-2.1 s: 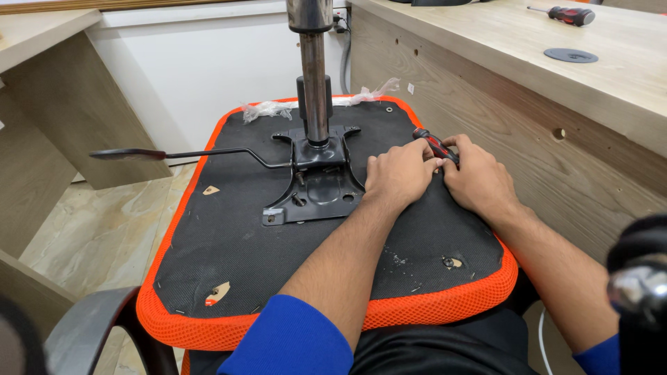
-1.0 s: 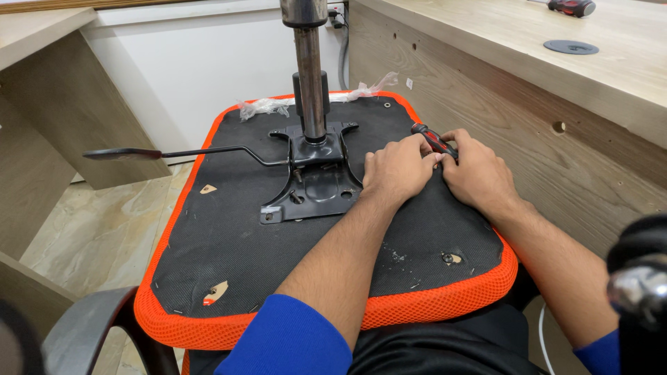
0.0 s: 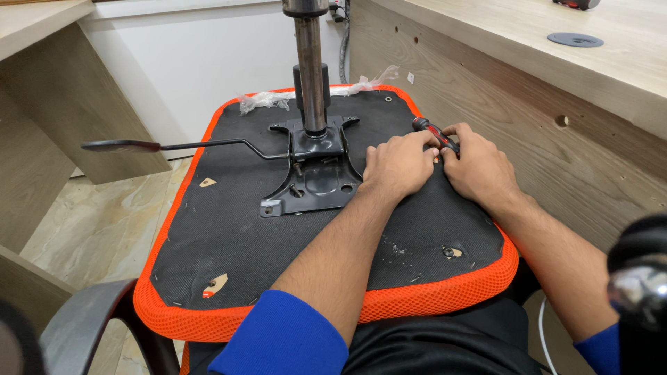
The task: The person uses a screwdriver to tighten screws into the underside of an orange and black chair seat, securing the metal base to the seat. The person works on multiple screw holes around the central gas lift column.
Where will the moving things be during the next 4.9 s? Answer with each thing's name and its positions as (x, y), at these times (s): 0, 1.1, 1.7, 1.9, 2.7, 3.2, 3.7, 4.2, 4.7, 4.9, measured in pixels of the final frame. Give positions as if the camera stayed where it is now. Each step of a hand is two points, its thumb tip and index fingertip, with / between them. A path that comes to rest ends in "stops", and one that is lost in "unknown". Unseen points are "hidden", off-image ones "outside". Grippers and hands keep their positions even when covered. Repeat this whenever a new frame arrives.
left hand: (436, 153)/(435, 147) (437, 152)/(426, 145) (438, 154)/(421, 147) (435, 158)/(429, 149) (439, 157)/(427, 147) (436, 158)/(431, 151) (435, 158)/(428, 152) stops

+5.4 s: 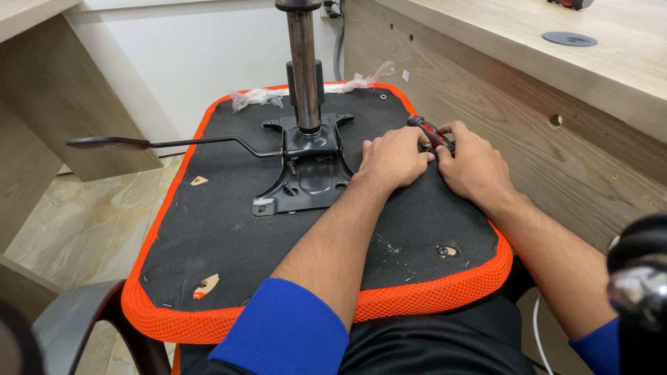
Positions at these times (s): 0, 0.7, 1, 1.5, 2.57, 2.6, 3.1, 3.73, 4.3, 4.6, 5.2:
red and black screwdriver: (442, 142) (442, 143) (441, 142) (441, 142) (446, 125) (446, 125) (441, 125) (438, 127) (427, 99) (415, 107) (404, 110)
small dark screw: (425, 148) (427, 116) (376, 109) hidden hidden hidden hidden hidden hidden hidden (364, 167)
left hand: (431, 157)/(425, 146) (431, 124)/(431, 115) (386, 118)/(378, 99) (351, 169)/(352, 163) (367, 171)/(356, 154) (370, 178)/(359, 156) (378, 207)/(370, 185) (375, 202)/(372, 185) (375, 200)/(373, 181) (376, 200)/(374, 181) (362, 168)/(378, 159)
right hand: (441, 150)/(443, 132) (440, 150)/(445, 130) (440, 150)/(443, 131) (438, 150)/(442, 132) (429, 131)/(452, 98) (428, 131)/(451, 100) (424, 129)/(438, 106) (420, 130)/(433, 102) (409, 104)/(424, 88) (402, 108)/(413, 97) (393, 121)/(406, 109)

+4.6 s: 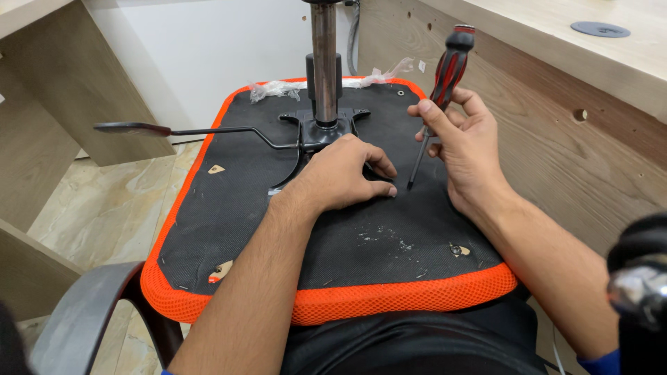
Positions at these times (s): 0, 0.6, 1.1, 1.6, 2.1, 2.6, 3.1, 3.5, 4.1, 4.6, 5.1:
red and black screwdriver: (438, 102) (426, 105) (420, 109) (411, 113) stops
small dark screw: hidden (382, 161) (387, 183) (386, 187) stops
left hand: (393, 195)/(391, 176) (379, 162)/(396, 154) (391, 164)/(402, 153) (391, 170)/(398, 166) (392, 166)/(400, 161) (397, 146)/(394, 147) (408, 92)/(421, 62) (417, 105)/(425, 71) (418, 104)/(416, 82) (414, 106)/(413, 91) (419, 108)/(413, 91)
right hand: (424, 103)/(435, 92) (414, 115)/(427, 104) (422, 110)/(424, 105) (408, 123)/(407, 116) (403, 127)/(406, 118) (401, 129)/(408, 120) (403, 128)/(405, 121) (405, 124)/(397, 120) (394, 139)/(395, 127) (395, 138)/(394, 137) (391, 147)/(388, 139)

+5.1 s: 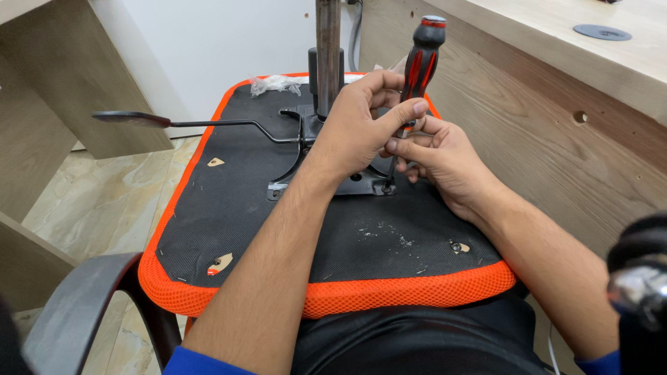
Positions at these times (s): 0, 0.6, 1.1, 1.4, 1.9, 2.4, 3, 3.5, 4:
red and black screwdriver: (410, 105) (393, 104) (400, 104) (401, 104) (403, 104) (404, 105) (408, 105) (411, 104) (414, 104)
left hand: (422, 104)/(416, 87) (412, 103)/(404, 83) (407, 119)/(406, 91) (414, 120)/(411, 90) (423, 115)/(399, 83) (405, 110)/(407, 83) (414, 115)/(416, 100) (417, 115)/(414, 98) (420, 115)/(415, 99)
right hand: (392, 143)/(390, 134) (389, 147)/(394, 143) (387, 153)/(394, 148) (387, 152)/(392, 150) (392, 150)/(387, 146) (390, 152)/(389, 151) (391, 150)/(391, 150) (395, 140)/(394, 144) (397, 146)/(396, 144)

